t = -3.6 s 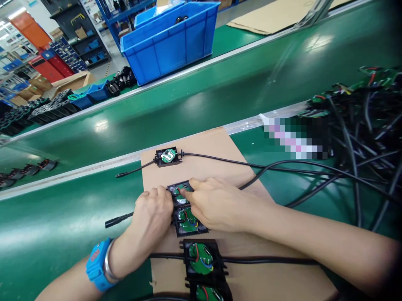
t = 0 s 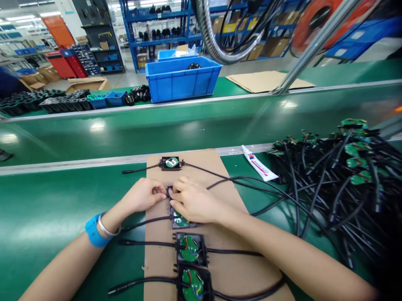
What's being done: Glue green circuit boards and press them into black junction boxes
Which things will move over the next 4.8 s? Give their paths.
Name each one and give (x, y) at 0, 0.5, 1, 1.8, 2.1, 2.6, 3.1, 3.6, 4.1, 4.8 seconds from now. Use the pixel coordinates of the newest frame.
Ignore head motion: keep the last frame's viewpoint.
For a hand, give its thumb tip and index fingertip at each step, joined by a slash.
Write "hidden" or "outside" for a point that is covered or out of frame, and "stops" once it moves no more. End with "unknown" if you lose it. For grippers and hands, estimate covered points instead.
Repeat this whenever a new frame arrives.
black junction box with board and cables: (170, 163) (173, 161) (172, 164) (169, 176) (169, 176) (168, 179) (173, 175) (171, 176) stops
black junction box with board and cables: (173, 193) (181, 196) stops
left hand: (162, 190)/(163, 190) (157, 157)/(155, 163) (163, 158)/(160, 162) (157, 172)/(159, 175) (152, 180)/(156, 182) (151, 181)/(159, 175) (162, 181)/(169, 178) (162, 188)/(170, 185) (164, 187)/(176, 176) (163, 186)/(176, 174)
right hand: (173, 197)/(176, 199) (189, 160)/(189, 165) (183, 164)/(185, 169) (179, 180)/(172, 180) (179, 181)/(172, 180) (177, 182)/(173, 180) (188, 181)/(176, 173) (181, 175)/(181, 178) (184, 176)/(182, 180) (185, 176)/(182, 177)

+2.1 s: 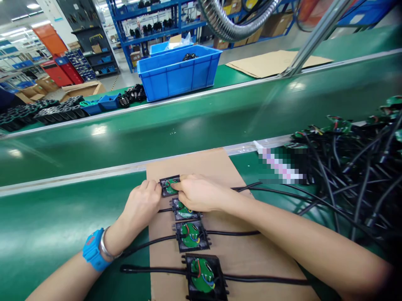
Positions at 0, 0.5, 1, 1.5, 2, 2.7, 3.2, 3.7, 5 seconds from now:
left hand: (152, 193)/(156, 194) (151, 194)/(160, 185) (163, 194)/(171, 189) (164, 201)/(173, 196) (166, 199)/(178, 186) (164, 199)/(179, 184) (165, 198)/(178, 184) (165, 198)/(179, 187) (155, 188)/(156, 188)
right hand: (182, 192)/(175, 191) (180, 195)/(175, 191) (192, 192)/(178, 183) (184, 184)/(184, 188) (188, 186)/(186, 190) (188, 185)/(185, 186) (186, 181)/(186, 186) (187, 182)/(186, 189) (158, 192)/(164, 193)

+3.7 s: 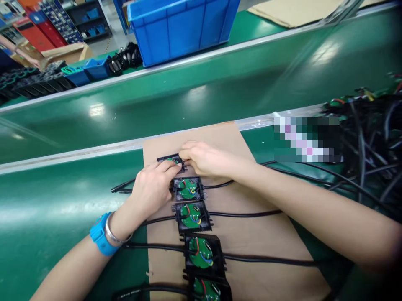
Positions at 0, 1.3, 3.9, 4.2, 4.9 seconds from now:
black junction box with board and cables: (171, 164) (161, 164) hidden hidden hidden
left hand: (164, 179)/(179, 167) (153, 167)/(154, 168) outside outside outside
right hand: (189, 162)/(187, 168) (155, 172)/(162, 173) (100, 194)/(92, 180) outside outside

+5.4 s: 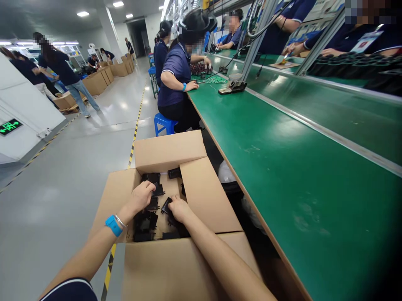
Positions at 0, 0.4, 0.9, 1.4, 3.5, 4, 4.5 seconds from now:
set of black junction box shells: (168, 207) (168, 206) (165, 210) (208, 187) hidden outside hidden
black junction box shell: hidden hidden hidden hidden (165, 197) (301, 293) hidden
left hand: (154, 190)/(154, 189) (158, 199)/(159, 191) (159, 198)/(159, 191) (160, 192)/(161, 192) (177, 202)/(174, 195) unknown
right hand: (166, 211)/(166, 204) (168, 213)/(169, 205) (165, 215)/(165, 207) (231, 198)/(221, 203) unknown

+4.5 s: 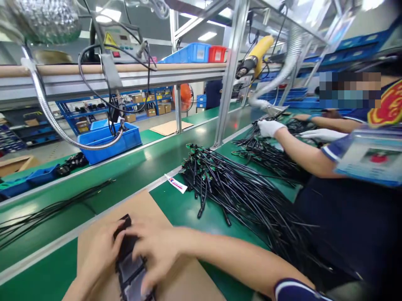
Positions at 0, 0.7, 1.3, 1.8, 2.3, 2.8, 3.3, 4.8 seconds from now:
set of black junction box shells: (134, 272) (136, 281) stops
green circuit board with cables: hidden (175, 188) (168, 192) (115, 195) (91, 212) (127, 252) (121, 227) (119, 222)
green circuit board with cables: hidden hidden hidden (95, 201) (76, 224) (132, 280) (122, 239) (122, 239)
green circuit board with cables: hidden hidden hidden (66, 212) (52, 247) outside (124, 262) (124, 262)
green circuit board with cables: hidden hidden hidden (8, 242) outside outside outside outside
green circuit board with cables: hidden (133, 207) outside outside hidden outside hidden hidden
left hand: (121, 232)/(126, 228) (185, 207)/(185, 166) (138, 232)/(158, 215) (70, 239)/(134, 204) (66, 299)/(92, 252) outside/(113, 293) (102, 256)/(103, 267) (112, 276)/(115, 266)
right hand: (148, 284)/(138, 251) (183, 203)/(183, 194) (205, 244)/(200, 193) (138, 186)/(142, 191) (127, 207)/(117, 198) unknown

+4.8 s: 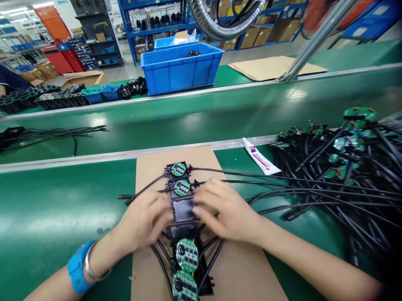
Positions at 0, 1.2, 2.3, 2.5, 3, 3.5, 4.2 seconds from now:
green circuit board with cables: (185, 287) (185, 291) (187, 236) stops
green circuit board with cables: hidden outside outside outside outside (195, 290) (194, 294)
white glue tube: (261, 159) (261, 159) (261, 159) (261, 159) (261, 159) (261, 159) (212, 161)
left hand: (169, 215)/(172, 208) outside/(173, 256) (159, 238)/(157, 239) (162, 271)/(171, 256) (163, 281)/(166, 281) (154, 271)/(151, 272) (189, 203)/(190, 193)
right hand: (196, 212)/(193, 202) outside/(192, 283) (201, 231)/(206, 227) (214, 254)/(211, 246) (250, 266)/(256, 281) (244, 269)/(239, 267) (214, 152)/(216, 156)

